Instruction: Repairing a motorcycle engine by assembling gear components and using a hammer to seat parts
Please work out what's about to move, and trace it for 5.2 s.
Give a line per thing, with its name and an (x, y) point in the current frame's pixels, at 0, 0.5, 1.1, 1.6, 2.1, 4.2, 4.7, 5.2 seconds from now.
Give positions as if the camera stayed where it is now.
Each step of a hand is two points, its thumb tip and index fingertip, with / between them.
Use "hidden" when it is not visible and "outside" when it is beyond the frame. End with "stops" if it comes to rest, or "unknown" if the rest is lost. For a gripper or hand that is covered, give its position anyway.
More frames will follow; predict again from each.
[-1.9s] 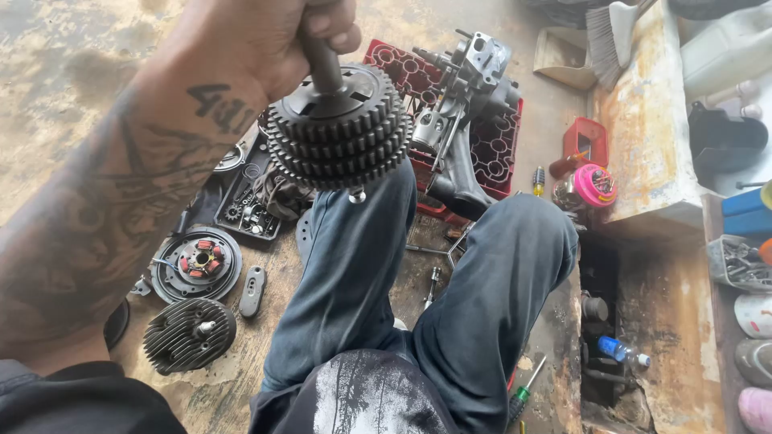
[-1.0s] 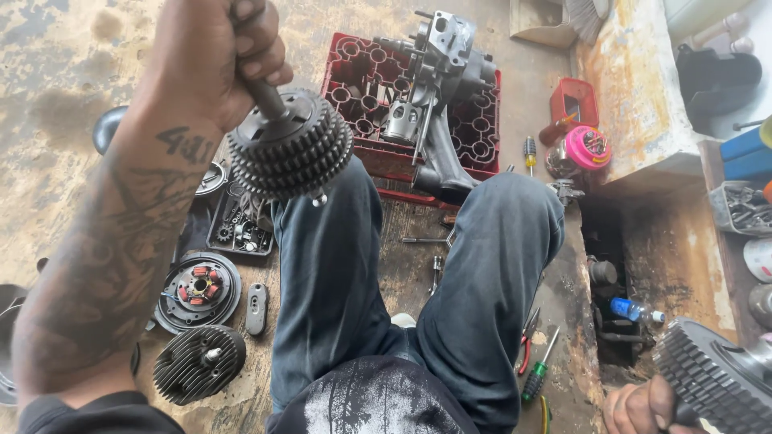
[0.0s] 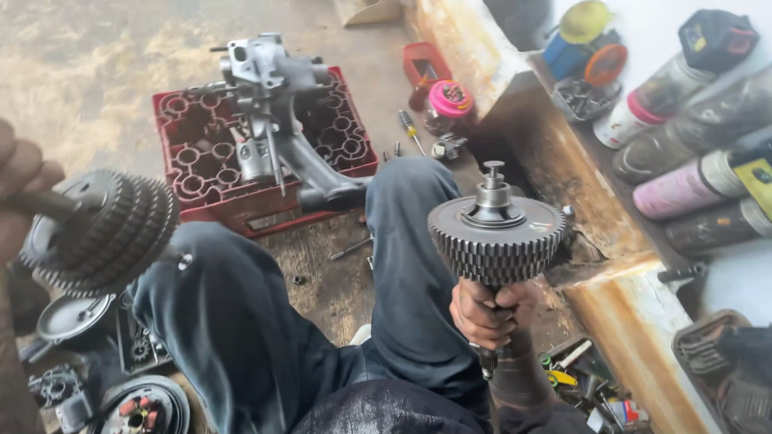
stacked gear cluster on steel shaft: (124, 233) (135, 229) (142, 215) (153, 210) (157, 215) (214, 213) (201, 232) (189, 250)
gear cluster on shaft with white marking: (496, 237) (522, 236) (552, 246) (552, 247) (559, 244) (570, 250) (534, 280) (537, 284)
right hand: (500, 302)/(498, 301) (526, 304)/(519, 303) (538, 322)/(528, 316) (552, 324)/(549, 316) (539, 307)/(552, 303) (549, 313)/(537, 316) (555, 359)/(532, 348) (540, 337)/(538, 345)

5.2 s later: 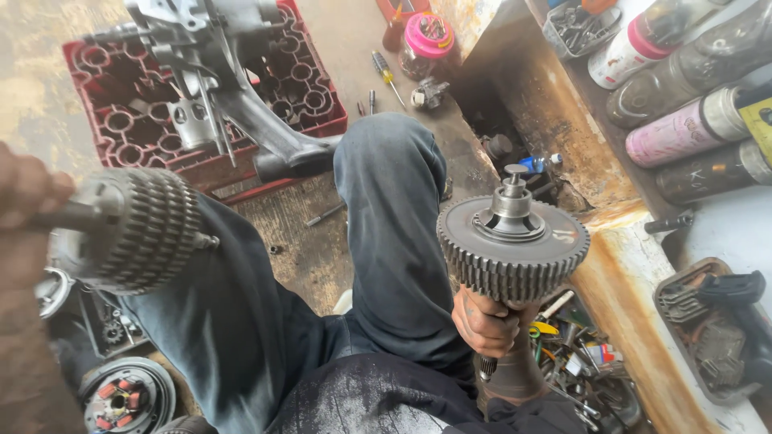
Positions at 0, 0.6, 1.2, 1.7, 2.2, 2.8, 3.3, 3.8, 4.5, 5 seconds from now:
stacked gear cluster on steel shaft: (124, 229) (302, 289) (286, 278) (284, 264) (233, 245) stops
gear cluster on shaft with white marking: (511, 246) (469, 262) (462, 210) (418, 169) (356, 189) (350, 173) (344, 159) (366, 158) (358, 158) (398, 209)
left hand: outside (312, 226)/(303, 253) (293, 226)/(289, 242) (267, 212)/(238, 224) (282, 239)/(289, 102) (336, 258)/(216, 151) (238, 115)/(287, 85) (78, 229)/(225, 167) (349, 172)/(306, 132) (326, 273)/(351, 136)
right hand: (513, 303)/(512, 310) (479, 278)/(481, 305) (452, 250)/(456, 272) (422, 231)/(432, 249) (382, 246)/(396, 259) (359, 239)/(386, 248) (361, 216)/(357, 231) (370, 217)/(389, 234) (365, 213)/(391, 233) (390, 229)/(393, 246)

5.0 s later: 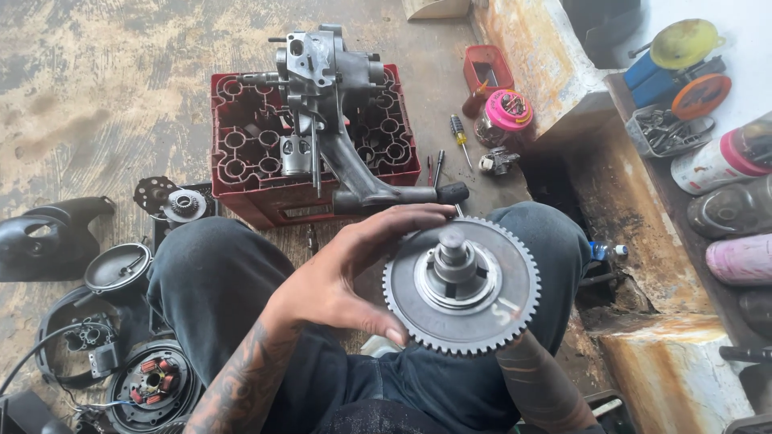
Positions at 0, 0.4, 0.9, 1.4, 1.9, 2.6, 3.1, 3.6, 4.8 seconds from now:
gear cluster on shaft with white marking: (461, 285) (478, 277) (470, 236) (448, 232) (454, 231) (463, 243) (470, 232) (465, 234) (463, 241)
left hand: (400, 341)/(442, 221) (449, 354)/(436, 227) (419, 266)/(410, 177) (405, 261)/(412, 187) (454, 280)/(382, 222) (390, 273)/(426, 189) (443, 290)/(374, 186) (433, 286)/(399, 188) (425, 290)/(405, 195)
right hand: (443, 295)/(441, 312) (444, 286)/(436, 299) (451, 291)/(459, 312) (438, 290)/(455, 311) (442, 286)/(448, 318) (453, 305)/(421, 313) (456, 297)/(455, 301) (448, 293)/(465, 315) (444, 298)/(465, 322)

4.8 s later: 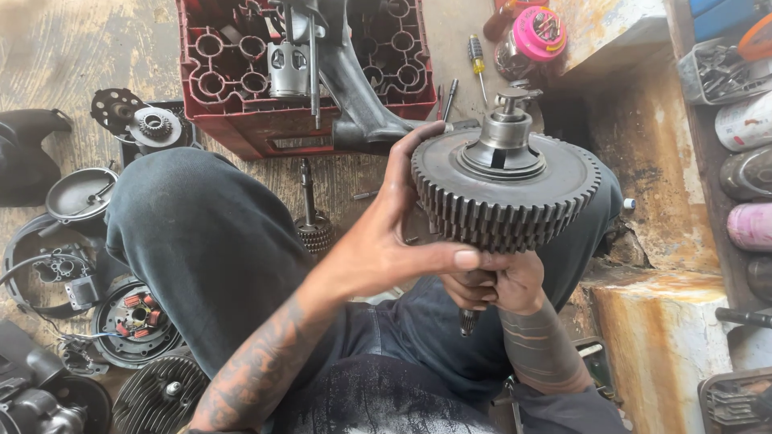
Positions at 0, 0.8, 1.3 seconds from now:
gear cluster on shaft with white marking: (505, 190) (433, 196) (403, 180)
left hand: (463, 251)/(440, 126) (394, 135)/(417, 133) (372, 143)/(384, 139)
right hand: (470, 254)/(487, 280) (453, 258)/(450, 265) (446, 240)/(427, 242)

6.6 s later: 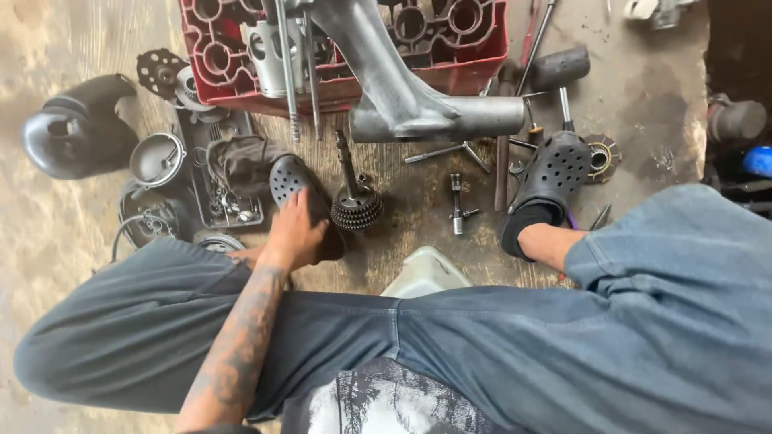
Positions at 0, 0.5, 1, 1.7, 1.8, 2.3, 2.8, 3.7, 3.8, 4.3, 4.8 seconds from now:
stacked gear cluster on steel shaft: (356, 207) (358, 215) (344, 276) (214, 352) (240, 320) (313, 277) (400, 299) (503, 335) (497, 347) (504, 352) (478, 347)
left hand: (326, 223)/(305, 189) (367, 165)/(360, 182) (336, 253)/(318, 285) outside/(63, 361) (52, 325)/(106, 328) (93, 342)/(142, 337) (206, 370)/(239, 349) (407, 431)/(428, 357) outside/(434, 381) outside/(459, 374) (408, 427)/(405, 409)

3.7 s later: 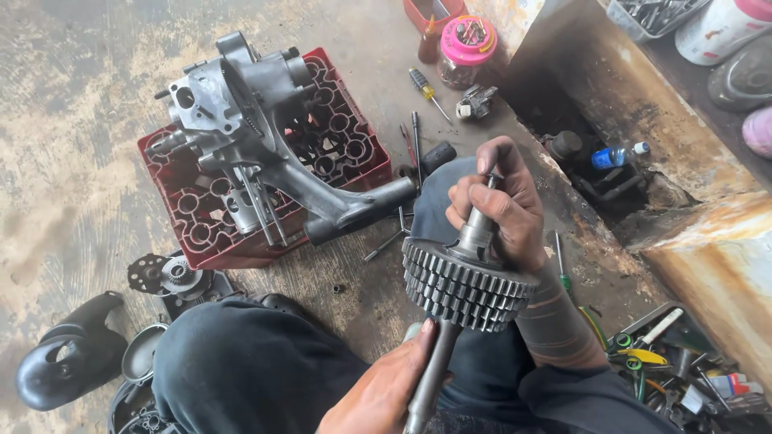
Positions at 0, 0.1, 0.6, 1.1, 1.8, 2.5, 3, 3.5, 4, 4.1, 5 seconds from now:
stacked gear cluster on steel shaft: (466, 283) (466, 293) (476, 299) (455, 301) (454, 309) (448, 310) (440, 311) (441, 309) (439, 307) (439, 307) (447, 312)
left hand: (437, 397)/(426, 326) (439, 401)/(433, 331) (443, 383)/(459, 341) (427, 368)/(427, 378) (445, 383)/(424, 393) (430, 366)/(414, 401) (434, 369)/(413, 401) (428, 368)/(407, 401) (426, 366)/(406, 395) (426, 367)/(406, 396) (442, 395)/(430, 390)
right hand: (472, 191)/(487, 176) (467, 202)/(485, 186) (476, 214)/(495, 198) (439, 219)/(452, 204) (426, 237)/(445, 217) (414, 236)/(435, 220) (404, 246)/(426, 224) (399, 234)/(419, 217) (393, 232)/(413, 216) (392, 233)/(413, 218) (407, 255)/(423, 226)

